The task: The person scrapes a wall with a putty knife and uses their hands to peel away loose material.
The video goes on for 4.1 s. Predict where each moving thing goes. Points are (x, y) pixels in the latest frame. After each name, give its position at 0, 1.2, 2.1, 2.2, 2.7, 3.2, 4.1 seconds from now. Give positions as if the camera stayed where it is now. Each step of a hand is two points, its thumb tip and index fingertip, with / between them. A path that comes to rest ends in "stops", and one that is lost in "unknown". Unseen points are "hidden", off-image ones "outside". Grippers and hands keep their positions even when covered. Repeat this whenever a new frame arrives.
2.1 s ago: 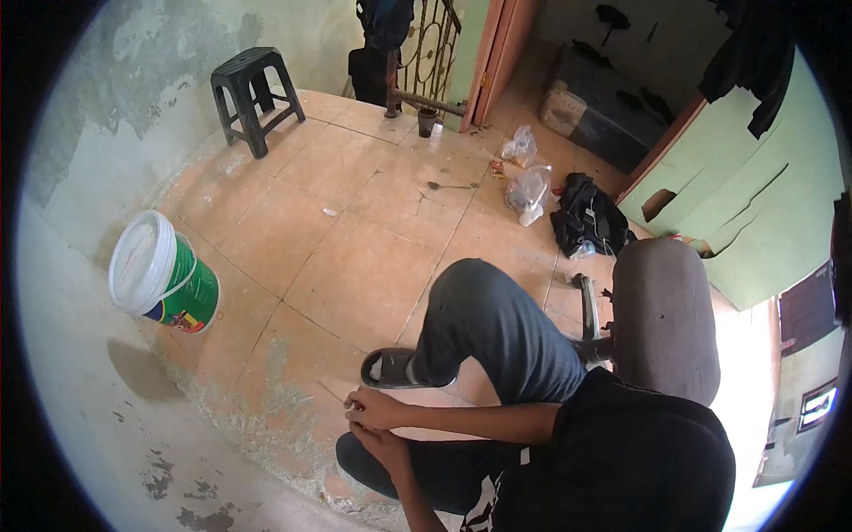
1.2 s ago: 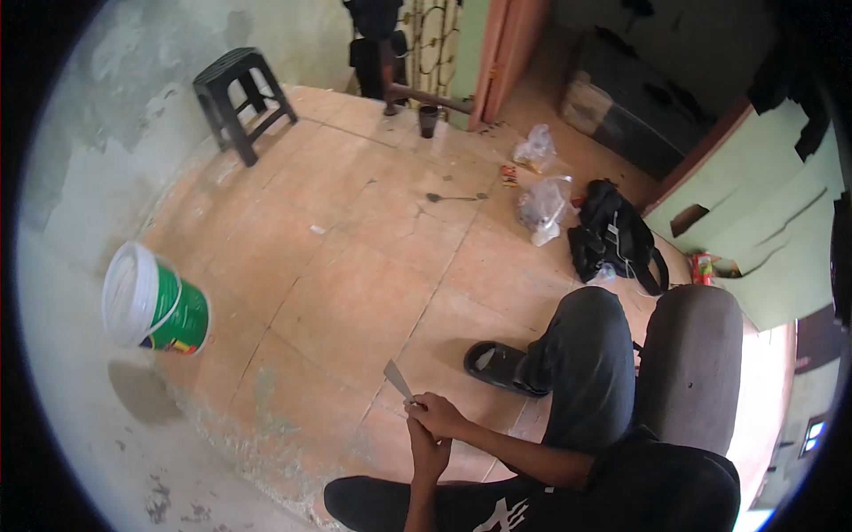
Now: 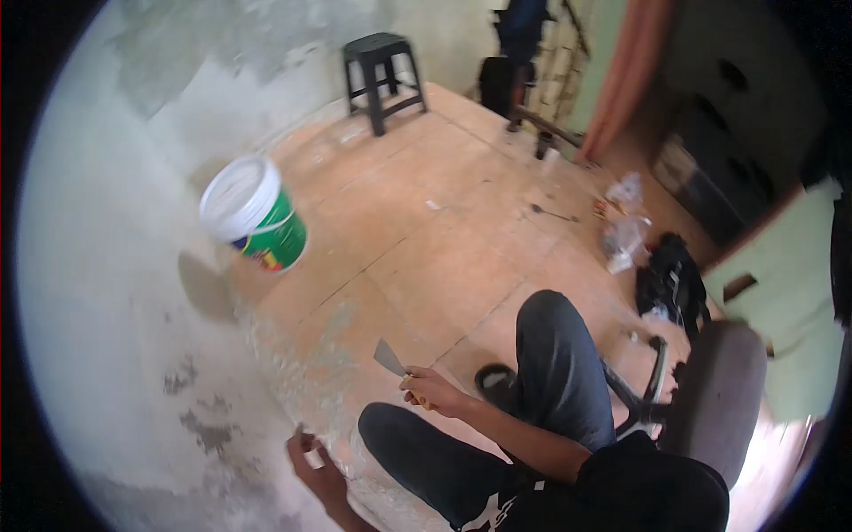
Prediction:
putty knife with metal blade and yellowish handle: (403, 372) (228, 483) (229, 491) (223, 485) (231, 495) stops
right hand: (402, 383)/(397, 374) (245, 496)/(231, 484) (249, 504)/(231, 492) (243, 498)/(227, 485) (253, 507)/(234, 495) (249, 507)/(233, 495) (246, 504)/(231, 493)

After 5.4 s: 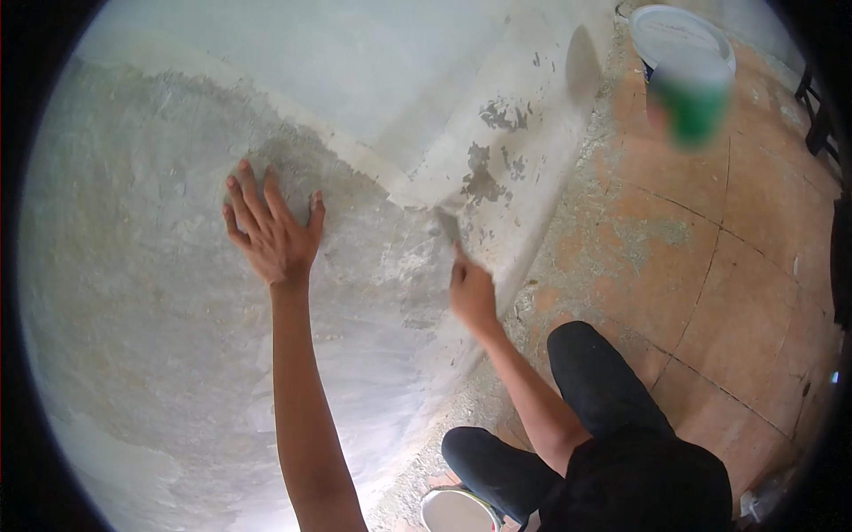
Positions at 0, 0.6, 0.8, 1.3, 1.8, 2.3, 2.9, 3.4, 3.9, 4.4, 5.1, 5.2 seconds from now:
putty knife with metal blade and yellowish handle: (455, 242) (443, 252) (445, 245) (431, 248) (414, 263) (416, 250) (419, 238) (428, 213) (477, 268) (422, 234) (404, 259) (410, 256)
right hand: (458, 263)/(457, 241) (447, 278)/(443, 255) (450, 268)/(446, 245) (437, 273)/(434, 253) (425, 279)/(422, 254) (425, 266)/(420, 240) (420, 260)/(416, 233) (426, 232)/(427, 213) (476, 297)/(482, 270) (425, 249)/(422, 238) (413, 274)/(408, 261) (414, 266)/(409, 255)

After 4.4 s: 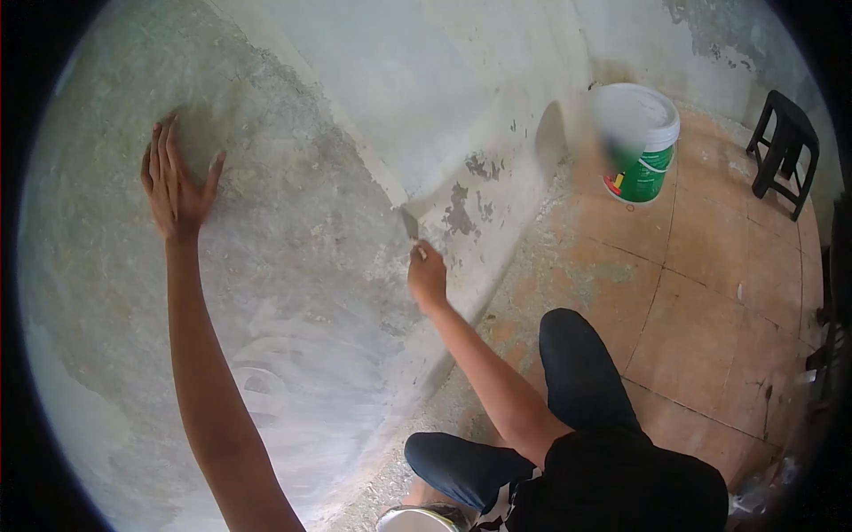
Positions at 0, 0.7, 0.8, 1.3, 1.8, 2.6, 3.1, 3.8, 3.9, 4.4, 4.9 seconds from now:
putty knife with metal blade and yellowish handle: (414, 238) (400, 251) (404, 251) (405, 231) (417, 242) (420, 249) (427, 251) (426, 240) (424, 236) (414, 233) (405, 234)
left hand: (216, 146)/(178, 113) (208, 147)/(172, 116) (210, 149)/(174, 120) (204, 150)/(172, 124) (204, 148)/(174, 121) (203, 159)/(176, 128) (210, 162)/(182, 129) (217, 172)/(193, 137) (216, 178)/(193, 144) (213, 169)/(189, 133) (215, 169)/(192, 130)
right hand: (416, 249)/(413, 243) (407, 262)/(402, 256) (407, 258)/(402, 252) (402, 247)/(400, 240) (421, 250)/(417, 245) (427, 258)/(426, 250) (428, 263)/(427, 257) (428, 250)/(426, 245) (423, 246)/(423, 240) (417, 244)/(417, 234) (410, 244)/(407, 236)

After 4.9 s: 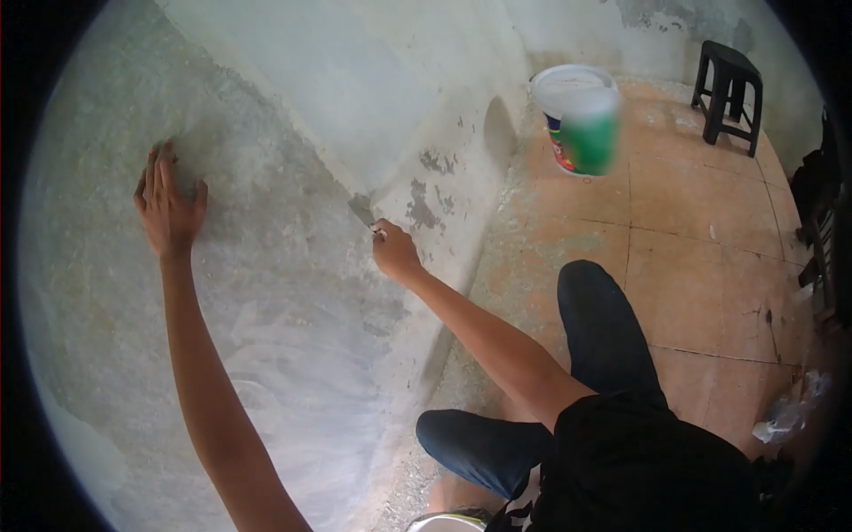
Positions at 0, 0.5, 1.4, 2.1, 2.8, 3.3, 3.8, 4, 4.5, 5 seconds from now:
putty knife with metal blade and yellowish handle: (371, 225) (372, 206) (354, 202) (343, 192) (382, 260) (394, 279) (386, 246) (391, 230) stops
left hand: (190, 176)/(169, 138) (192, 180)/(172, 139) (192, 176)/(174, 134) (187, 172)/(172, 140) (198, 175)/(179, 141) (202, 175)/(179, 142) (206, 173)/(186, 138) stops
right hand: (377, 233)/(374, 227) (376, 213)/(376, 205) (363, 209)/(358, 207) (343, 208)/(344, 195) (385, 275)/(381, 261) (396, 305)/(397, 280) (392, 260)/(388, 244) (393, 247)/(388, 234) stops

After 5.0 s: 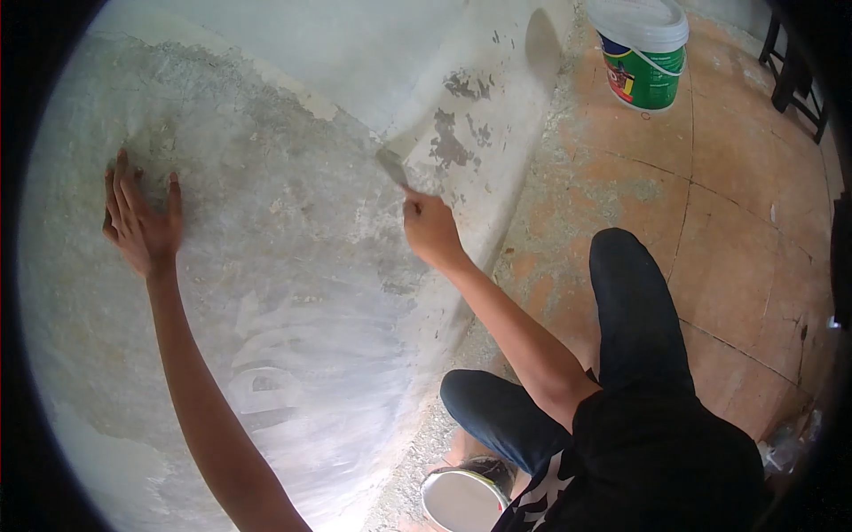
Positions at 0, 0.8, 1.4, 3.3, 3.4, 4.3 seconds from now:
putty knife with metal blade and yellowish handle: (405, 186) (400, 171) (416, 184) hidden (765, 209) (797, 343)
right hand: (413, 204)/(403, 189) (404, 187)/(394, 170) (417, 201)/(408, 184) unknown

